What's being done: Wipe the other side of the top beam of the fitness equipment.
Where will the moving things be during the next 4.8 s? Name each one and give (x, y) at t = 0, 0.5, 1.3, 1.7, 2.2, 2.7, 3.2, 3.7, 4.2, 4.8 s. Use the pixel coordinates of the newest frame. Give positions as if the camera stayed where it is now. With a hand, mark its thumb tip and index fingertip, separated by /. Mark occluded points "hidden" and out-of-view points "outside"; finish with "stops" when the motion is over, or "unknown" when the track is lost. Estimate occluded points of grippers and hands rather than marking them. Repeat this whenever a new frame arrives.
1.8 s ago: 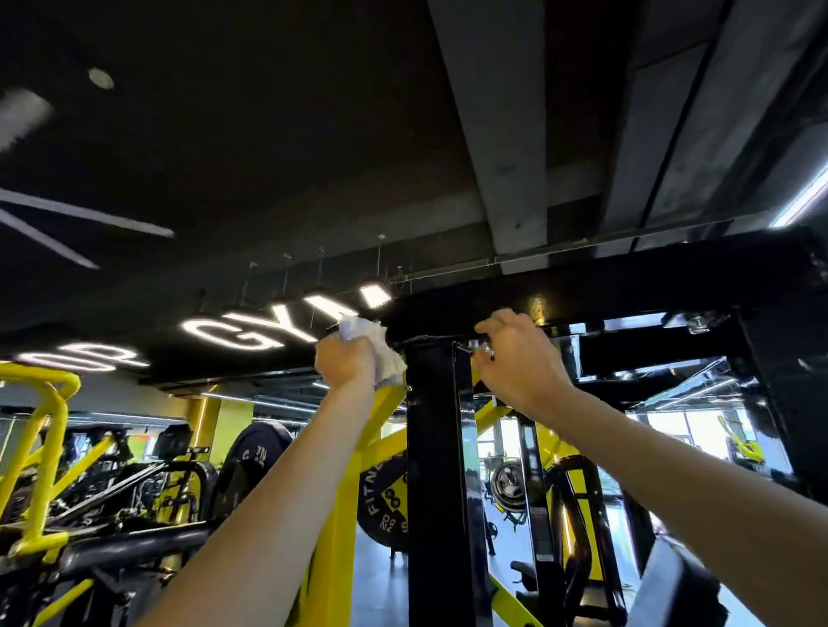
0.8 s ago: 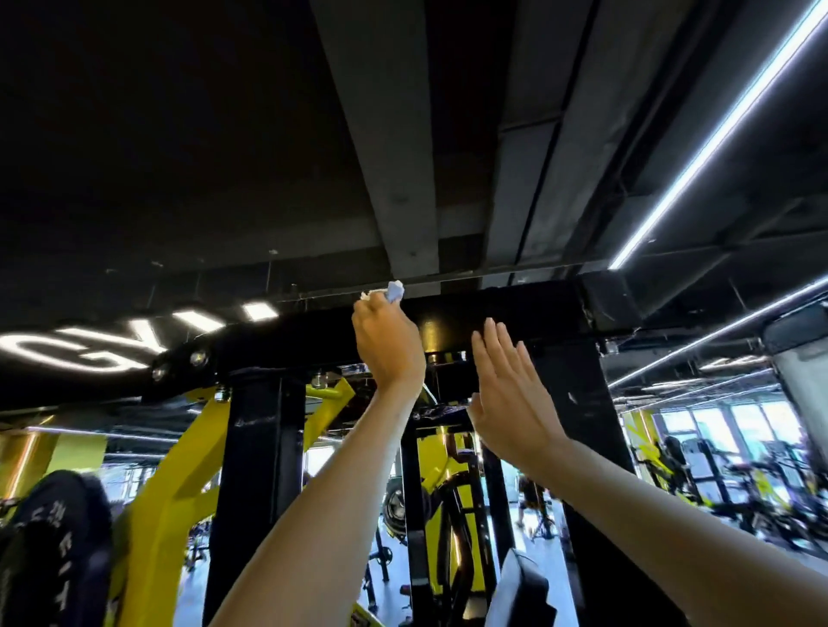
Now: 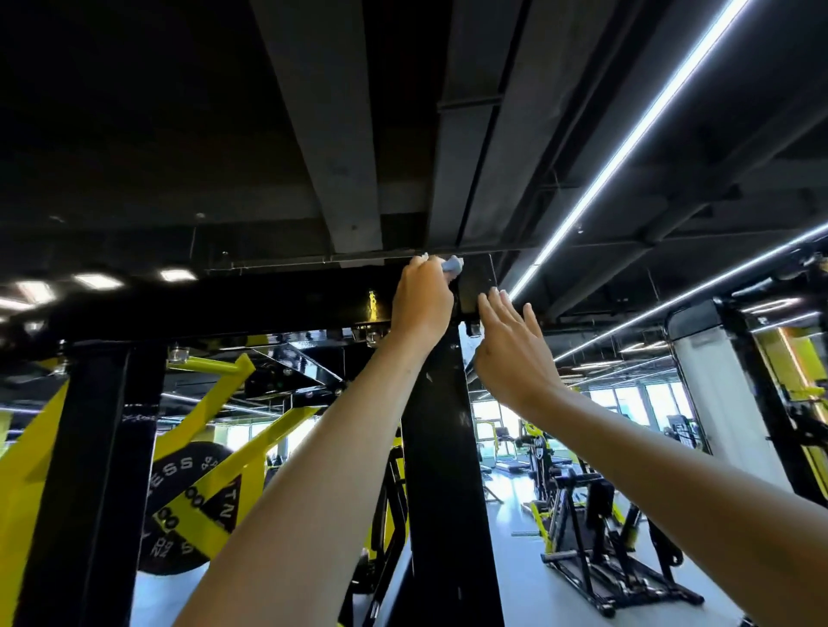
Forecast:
blue and white towel: (449, 266) (480, 346) outside outside outside (705, 594) (623, 541) (536, 512) (468, 471) (427, 438)
left hand: (438, 266)/(441, 265) (486, 375)/(478, 383) outside outside outside (692, 587)/(691, 578) (618, 529)/(613, 528) (532, 503)/(530, 502) (469, 462)/(466, 462) (428, 430)/(427, 432)
right hand: (487, 343)/(484, 283) (489, 370)/(492, 304) outside outside outside (707, 559)/(694, 553) (623, 522)/(615, 518) (533, 499)/(535, 500) (468, 460)/(466, 464) (425, 430)/(429, 429)

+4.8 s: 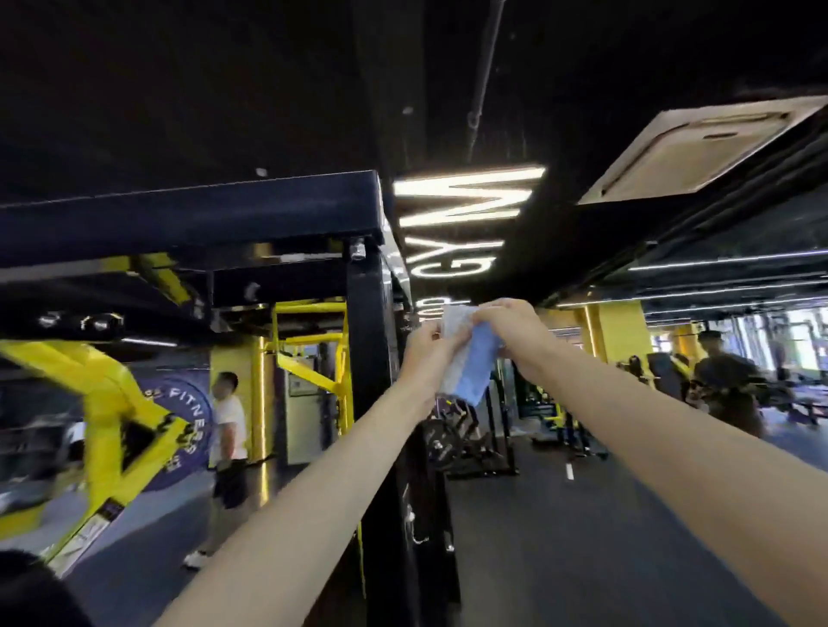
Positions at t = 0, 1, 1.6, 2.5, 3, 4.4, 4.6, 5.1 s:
blue and white towel: (470, 356) hidden (385, 211) (394, 248) (410, 266) (379, 262) (403, 242) (386, 207)
left hand: (473, 324)/(470, 333) (414, 221)/(389, 230) (374, 197)/(385, 206) (393, 233)/(393, 237) (409, 267)/(402, 265) (386, 256)/(384, 250) (418, 214)/(407, 214) (389, 219)/(380, 203)
right hand: (470, 325)/(474, 321) (401, 298)/(401, 275) (399, 320)/(404, 278) (410, 310)/(402, 287) (411, 322)/(406, 308) (407, 317)/(408, 291) (412, 309)/(414, 280) (389, 319)/(397, 292)

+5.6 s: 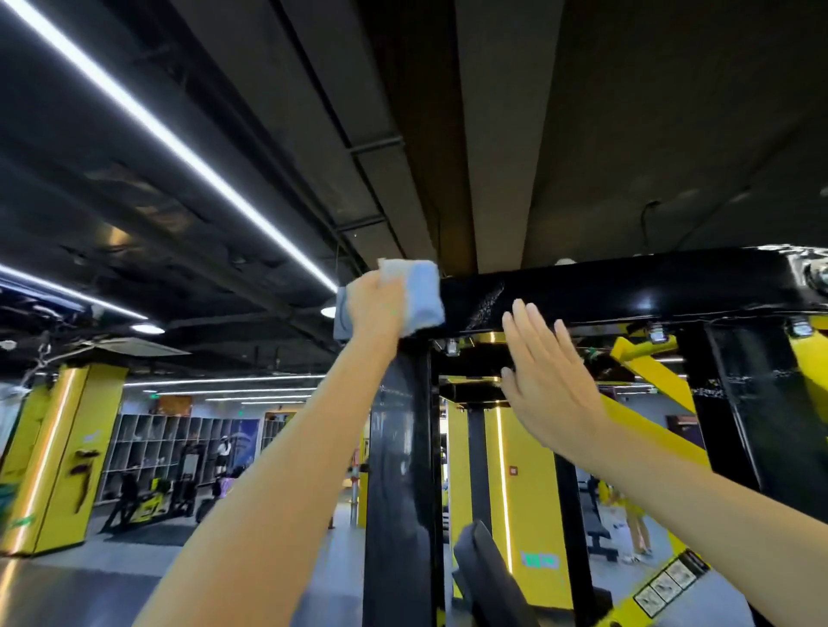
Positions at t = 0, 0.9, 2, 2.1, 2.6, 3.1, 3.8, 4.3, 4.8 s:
blue and white towel: (411, 295) (381, 270) (754, 255) (761, 267) (567, 266) (599, 268) (427, 466) outside outside
left hand: (389, 284)/(395, 287) (376, 279)/(373, 278) (751, 250)/(754, 252) (755, 261)/(757, 264) (542, 249)/(549, 266) (577, 284)/(588, 266) (434, 431)/(429, 439) (170, 595)/(187, 593) outside
right hand: (509, 367)/(514, 315) (546, 372)/(558, 321) (708, 380)/(752, 319) (719, 371)/(761, 320) (703, 382)/(708, 342) (678, 384)/(672, 325) (473, 447)/(466, 442) (204, 587)/(193, 589) outside

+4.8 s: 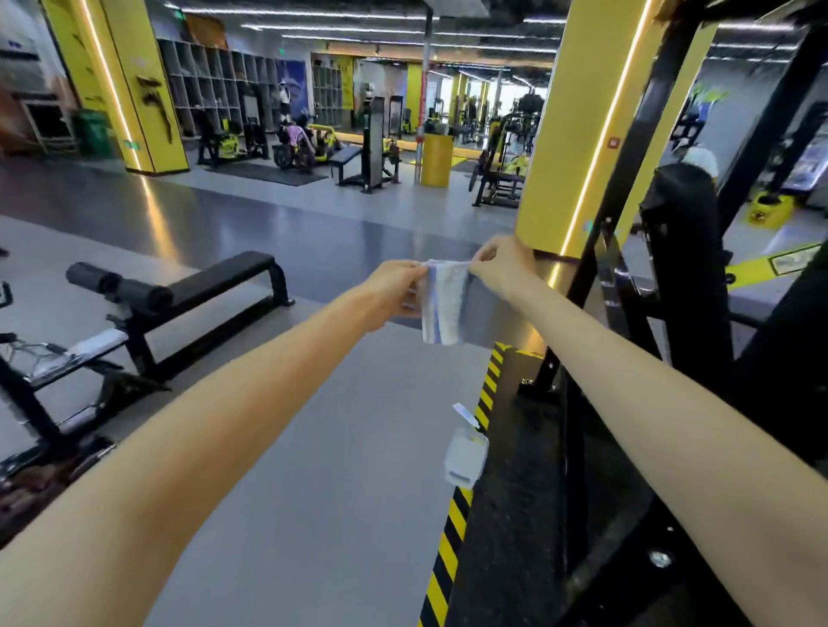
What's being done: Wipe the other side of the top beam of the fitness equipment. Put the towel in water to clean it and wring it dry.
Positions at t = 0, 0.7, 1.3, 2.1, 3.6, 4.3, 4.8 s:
blue and white towel: (444, 300) (435, 285) (478, 308) (470, 401) (466, 462) stops
left hand: (426, 269)/(435, 280) (454, 253)/(447, 263) (495, 292)/(486, 293) (476, 379)/(478, 380) (477, 459)/(470, 462) (470, 452)/(469, 454) (471, 457)/(469, 454)
right hand: (474, 265)/(471, 272) (457, 265)/(454, 261) (493, 308)/(498, 303) (472, 422)/(471, 423) (473, 463)/(471, 457) (471, 458)/(471, 464) (468, 459)/(467, 462)

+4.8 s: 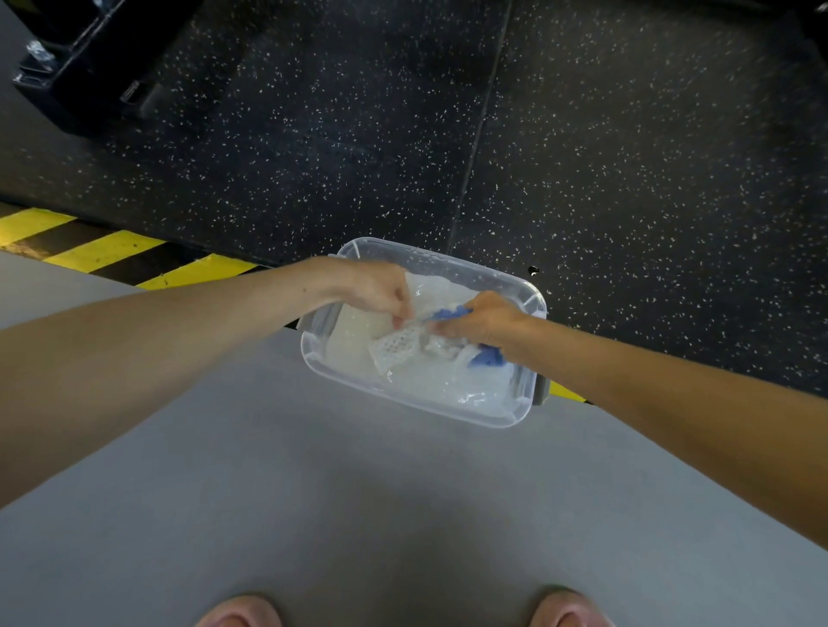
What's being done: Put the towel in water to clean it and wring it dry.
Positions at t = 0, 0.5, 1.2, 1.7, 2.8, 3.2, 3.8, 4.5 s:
blue and white towel: (442, 341) (440, 343) (438, 366) (423, 352) (452, 363) (449, 358) (434, 340) (440, 336)
left hand: (416, 316)/(399, 325) (397, 324)/(401, 330) (462, 256)/(461, 296) (414, 281)/(398, 313) (465, 269)/(457, 312) (442, 263)/(435, 303) (405, 350)/(397, 336) (425, 330)/(416, 316)
right hand: (433, 329)/(454, 330) (468, 322)/(455, 304) (453, 290)/(429, 284) (429, 306)/(427, 338) (451, 295)/(436, 326) (444, 313)/(447, 333) (451, 336)/(448, 324) (461, 299)/(435, 332)

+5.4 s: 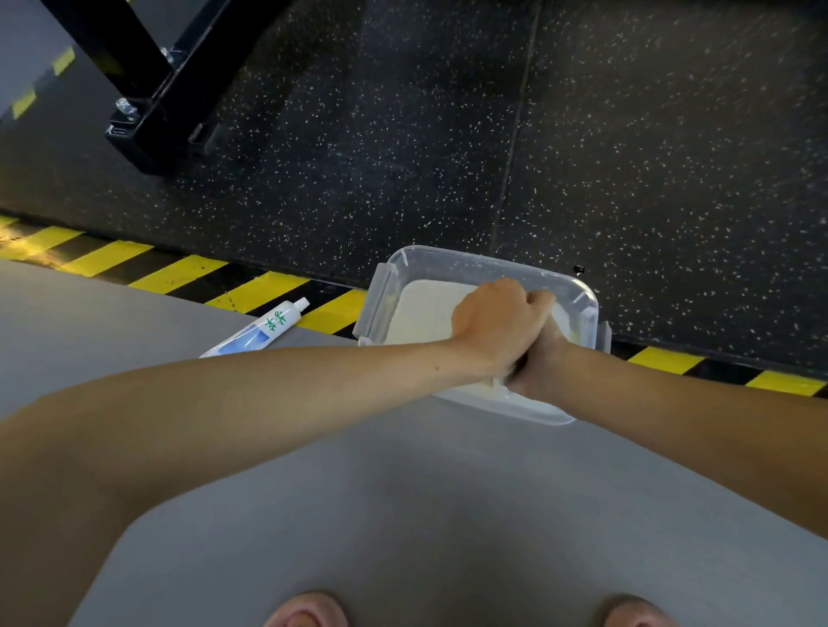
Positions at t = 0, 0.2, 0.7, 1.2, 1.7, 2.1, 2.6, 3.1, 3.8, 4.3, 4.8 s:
blue and white towel: (506, 380) (504, 370) (462, 334) (473, 315) (476, 320) (472, 338) (495, 338) (511, 354) (480, 343) (502, 345) (502, 373)
left hand: (530, 290)/(520, 328) (512, 283)/(505, 317) (475, 304)/(455, 324) (435, 339)/(447, 323) (458, 293)/(456, 287) (452, 357)/(444, 328) (467, 313)/(473, 317) (519, 276)/(501, 303) (458, 316)/(451, 310) (504, 290)/(509, 317) (533, 258)/(517, 305)
right hand: (510, 304)/(499, 313) (518, 314)/(504, 319) (480, 320)/(490, 341) (486, 326)/(492, 311) (508, 300)/(499, 274) (477, 348)/(502, 313) (485, 320)/(476, 343) (496, 306)/(500, 326) (499, 318)/(506, 345) (502, 315)/(489, 337) (497, 312)/(495, 321)

